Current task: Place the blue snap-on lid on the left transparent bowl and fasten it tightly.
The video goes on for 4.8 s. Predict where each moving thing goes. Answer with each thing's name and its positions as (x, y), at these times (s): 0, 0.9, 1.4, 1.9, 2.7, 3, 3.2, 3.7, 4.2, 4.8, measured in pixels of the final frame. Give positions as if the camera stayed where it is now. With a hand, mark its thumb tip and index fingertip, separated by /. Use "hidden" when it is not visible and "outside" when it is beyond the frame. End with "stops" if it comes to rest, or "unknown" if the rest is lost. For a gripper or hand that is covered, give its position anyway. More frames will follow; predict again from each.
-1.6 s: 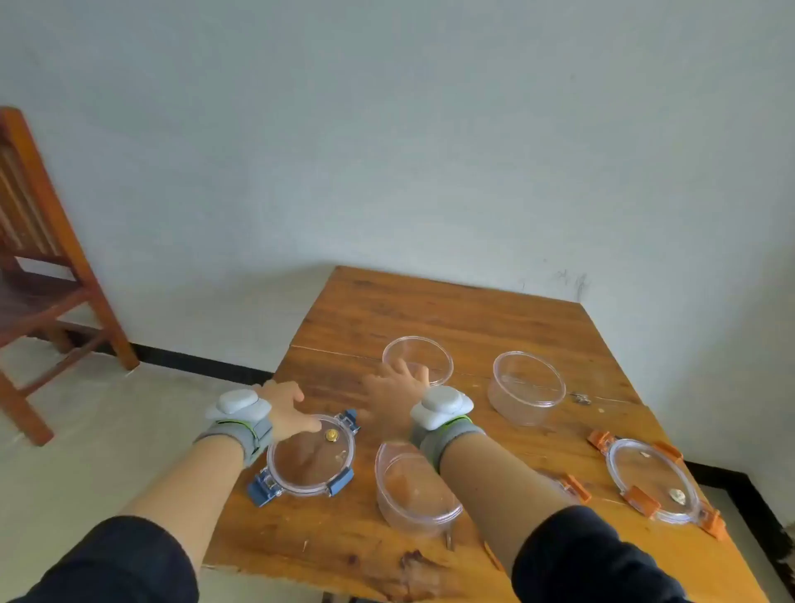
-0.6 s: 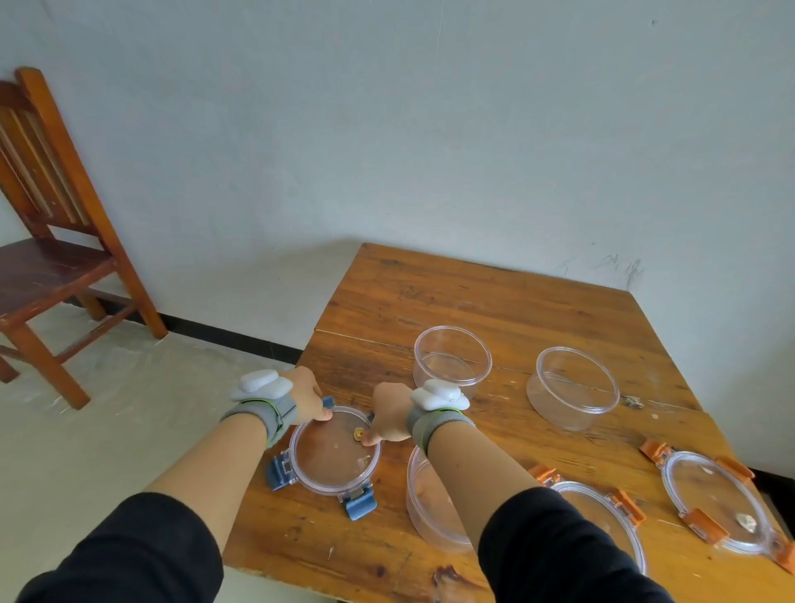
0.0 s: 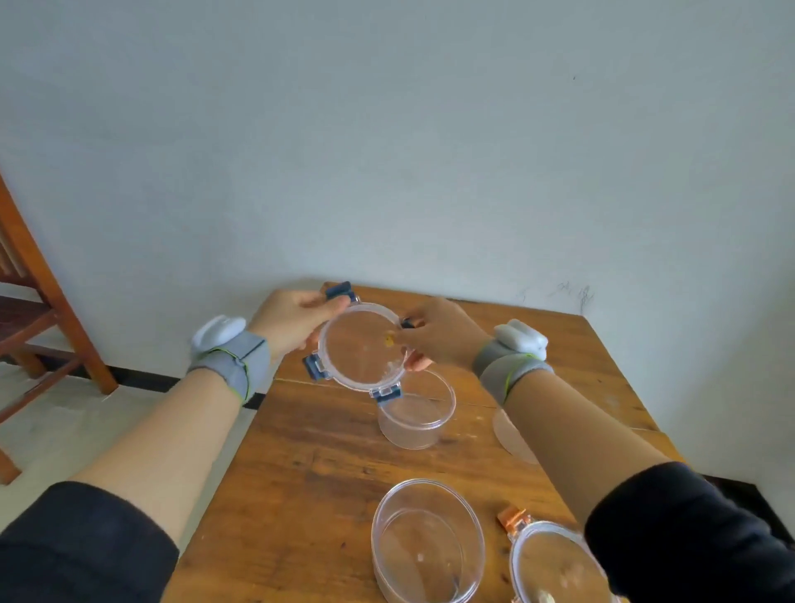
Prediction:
clear lid with blue clips: (363, 347) (411, 363) (416, 395) (415, 395) (414, 398) stops
left hand: (348, 293)/(343, 311) (399, 349)/(400, 353) (384, 372)/(386, 378) (382, 381)/(384, 400) (385, 382)/(373, 391) (382, 386)/(371, 413) (385, 387)/(378, 406) (391, 382)/(391, 383) (390, 389)/(381, 397) (386, 384)/(365, 402)
right hand: (391, 335)/(400, 346) (456, 387)/(446, 372) (482, 413)/(458, 400) (476, 409)/(455, 397) (444, 393)/(455, 408) (447, 396)/(458, 397) (451, 403)/(455, 412) (444, 417)/(458, 423) (448, 386)/(460, 389) (447, 400)/(461, 412)

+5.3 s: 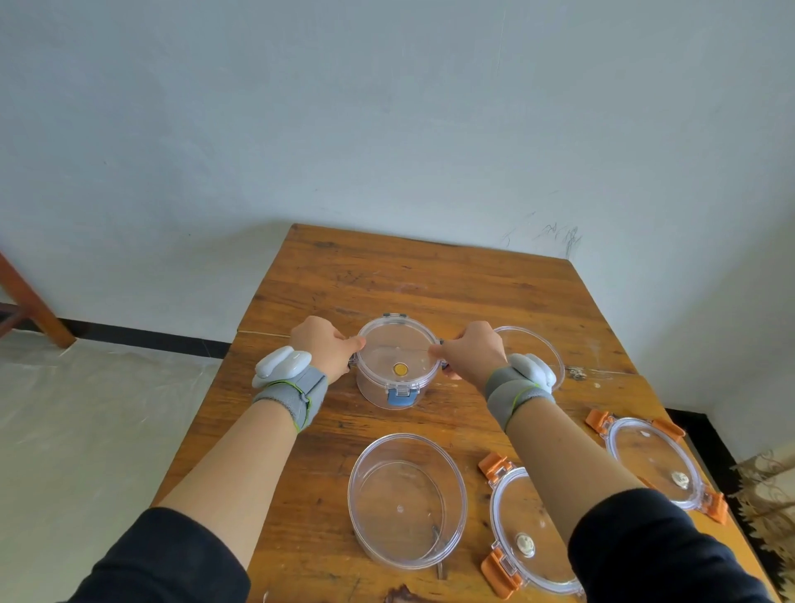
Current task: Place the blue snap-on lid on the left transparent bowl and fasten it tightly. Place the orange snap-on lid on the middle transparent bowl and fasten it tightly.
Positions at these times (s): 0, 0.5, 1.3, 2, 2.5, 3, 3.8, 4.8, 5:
clear lid with blue clips: (397, 351) (383, 334) (364, 331) stops
transparent round bowl: (395, 370) (382, 352) (364, 350) stops
clear lid with orange clips: (540, 528) (540, 528) (540, 528) (546, 531) (550, 531) (551, 399) (442, 443) (425, 460) (443, 433)
transparent round bowl: (406, 501) (406, 501) (406, 501) (406, 501) (406, 501) (406, 501) (406, 501) (418, 475) (436, 448)
left hand: (363, 334)/(353, 355) (358, 328)/(339, 315) (348, 338)/(328, 319) (546, 512)/(511, 448) (545, 531)/(504, 452) (512, 357)/(486, 373) (393, 416)/(415, 401) (394, 421)/(379, 445) (416, 388)/(390, 423)
right hand: (433, 349)/(446, 356) (423, 342)/(428, 354) (402, 356)/(396, 334) (562, 493)/(582, 473) (567, 494)/(594, 505) (555, 366)/(556, 356) (478, 408)/(465, 428) (454, 418)/(443, 413) (466, 399)/(469, 413)

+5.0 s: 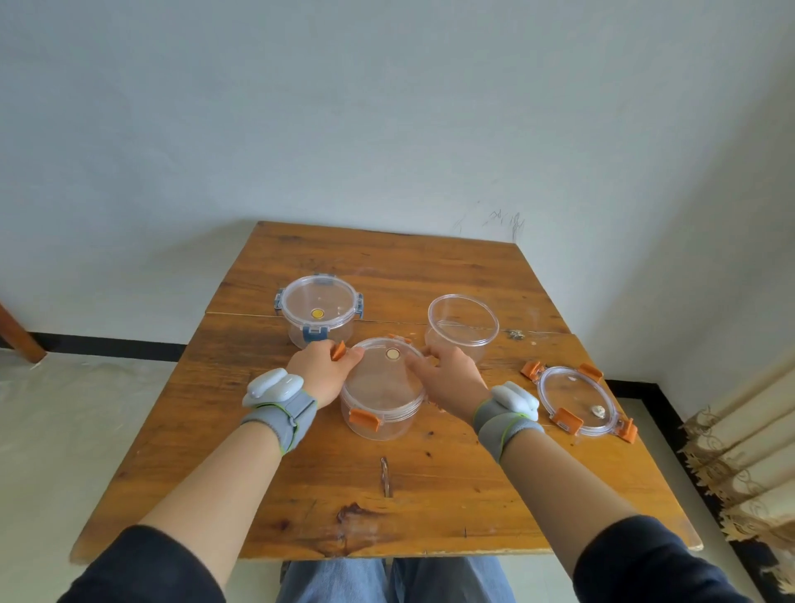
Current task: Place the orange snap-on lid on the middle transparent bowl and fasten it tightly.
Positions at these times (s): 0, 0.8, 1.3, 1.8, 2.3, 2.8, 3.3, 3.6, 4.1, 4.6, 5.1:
clear lid with orange clips: (384, 375) (384, 377) (393, 367) (395, 367) (394, 368) (393, 366) (399, 367) stops
transparent round bowl: (383, 395) (383, 397) (390, 386) (393, 385) (393, 386) (391, 384) (397, 385) stops
left hand: (362, 344)/(339, 373) (363, 347)/(344, 377) (356, 342)/(357, 371) (346, 339)/(327, 352) (354, 347)/(339, 364) (353, 348)/(348, 376) (374, 343)/(388, 323) (366, 329)/(362, 320) (342, 342)/(342, 354) (363, 349)/(356, 374) (365, 343)/(364, 359)
right hand: (405, 349)/(410, 363) (410, 360)/(405, 346) (411, 340)/(431, 373) (438, 340)/(453, 367) (431, 360)/(440, 370) (435, 364)/(440, 373) (406, 390)/(423, 418) (447, 362)/(451, 384) (437, 362)/(450, 375) stops

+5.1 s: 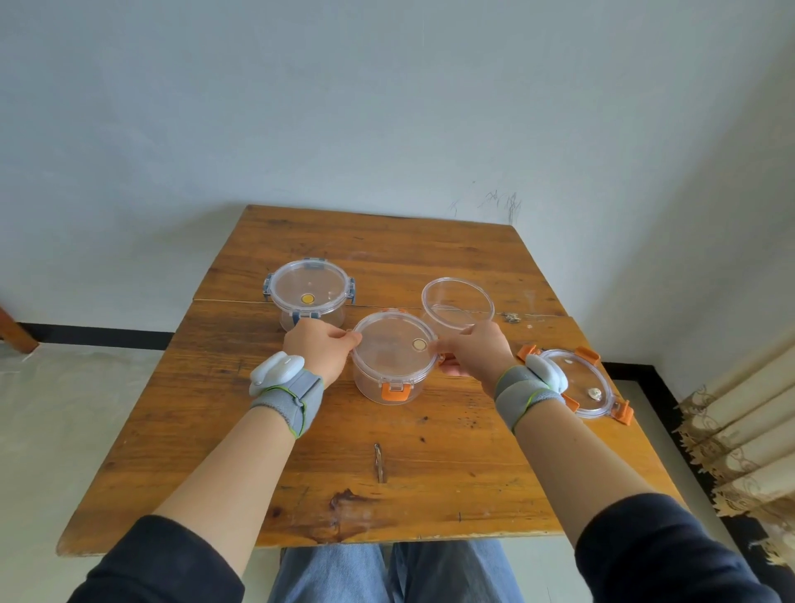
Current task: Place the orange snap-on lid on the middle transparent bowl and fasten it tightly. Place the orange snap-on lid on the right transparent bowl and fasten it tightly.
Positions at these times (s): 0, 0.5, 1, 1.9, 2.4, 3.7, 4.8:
clear lid with blue clips: (308, 286) (308, 286) (276, 265) (286, 263) stops
transparent round bowl: (311, 302) (311, 302) (278, 281) (289, 279) stops
clear lid with orange clips: (394, 346) (385, 334) (365, 284) (372, 269) stops
transparent round bowl: (393, 364) (384, 353) (363, 300) (372, 285) stops
clear lid with orange clips: (576, 383) (576, 383) (576, 383) (578, 385) (578, 386) (458, 285) (471, 324)
transparent round bowl: (456, 311) (456, 311) (456, 311) (456, 311) (456, 311) (459, 325) (470, 343)
left hand: (359, 327)/(358, 344) (341, 307)/(342, 288) (314, 294)/(311, 270) (365, 279)/(372, 273) (550, 403)/(549, 376) (451, 306)/(436, 285) (439, 321)/(431, 326)
right hand: (431, 351)/(442, 357) (400, 332)/(416, 348) (381, 283)/(392, 302) (439, 253)/(442, 266) (589, 375)/(608, 395) (485, 308)/(472, 290) (477, 351)/(476, 338)

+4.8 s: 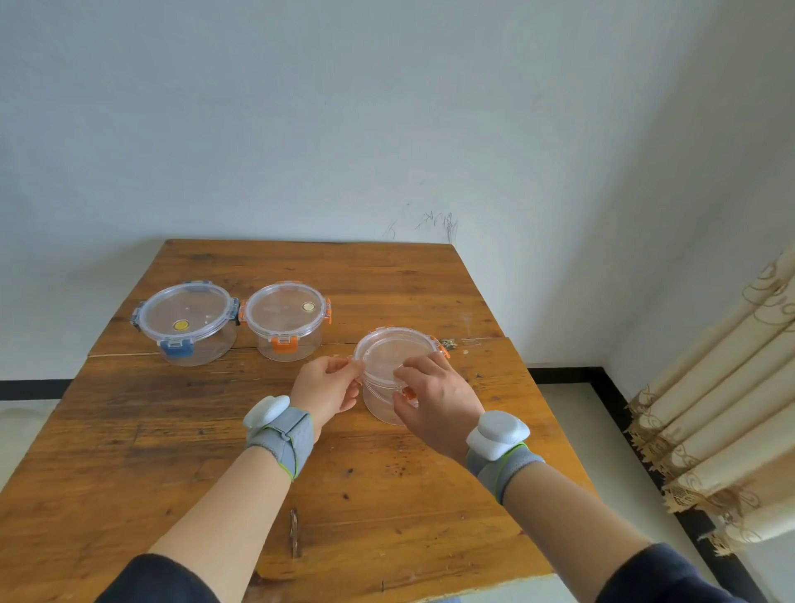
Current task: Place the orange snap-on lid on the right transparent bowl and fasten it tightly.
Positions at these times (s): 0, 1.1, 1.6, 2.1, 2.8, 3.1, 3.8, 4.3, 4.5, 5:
clear lid with orange clips: (397, 358) (415, 374) (415, 371) (413, 369) (414, 374) stops
transparent round bowl: (396, 379) (410, 393) stops
left hand: (361, 360)/(355, 364) (383, 372)/(383, 370) (381, 369)/(380, 356) (380, 375)/(395, 332) (386, 364)/(367, 356) (385, 364)/(362, 388) (402, 392)/(390, 421) (384, 357)/(370, 353) (380, 362)/(366, 352) (382, 364)/(373, 362)
right hand: (401, 390)/(401, 375) (441, 359)/(446, 358) (444, 362)/(449, 356) (444, 365)/(447, 355) (447, 359)/(460, 354) (451, 369)/(457, 384) (415, 344)/(411, 336) (461, 373)/(476, 392) (451, 380)/(466, 402) (447, 378)/(457, 392)

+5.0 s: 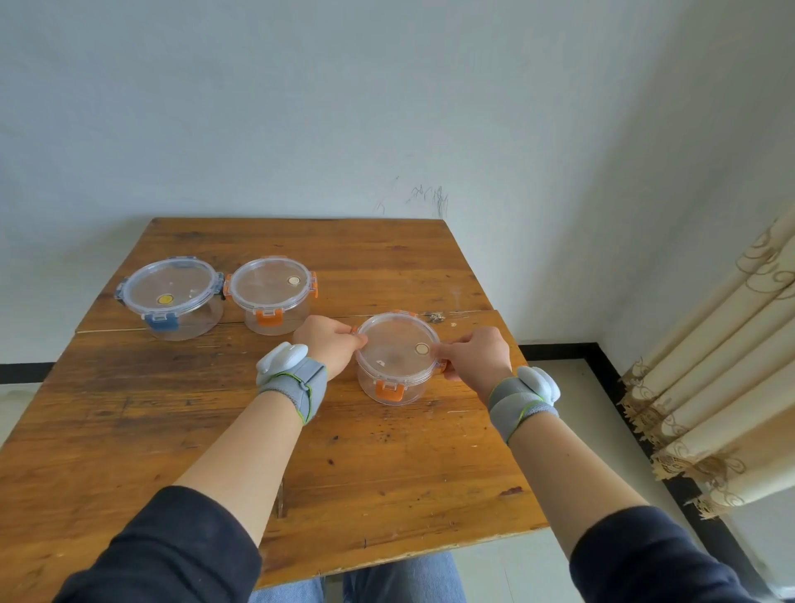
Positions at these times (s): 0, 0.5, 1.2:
clear lid with orange clips: (399, 346) (387, 304) (364, 279)
transparent round bowl: (396, 366) (386, 321) (363, 295)
left hand: (367, 335)/(359, 334) (365, 311)/(362, 322) (336, 281)/(347, 304)
right hand: (432, 348)/(442, 362) (416, 305)/(412, 310) (390, 274)/(397, 276)

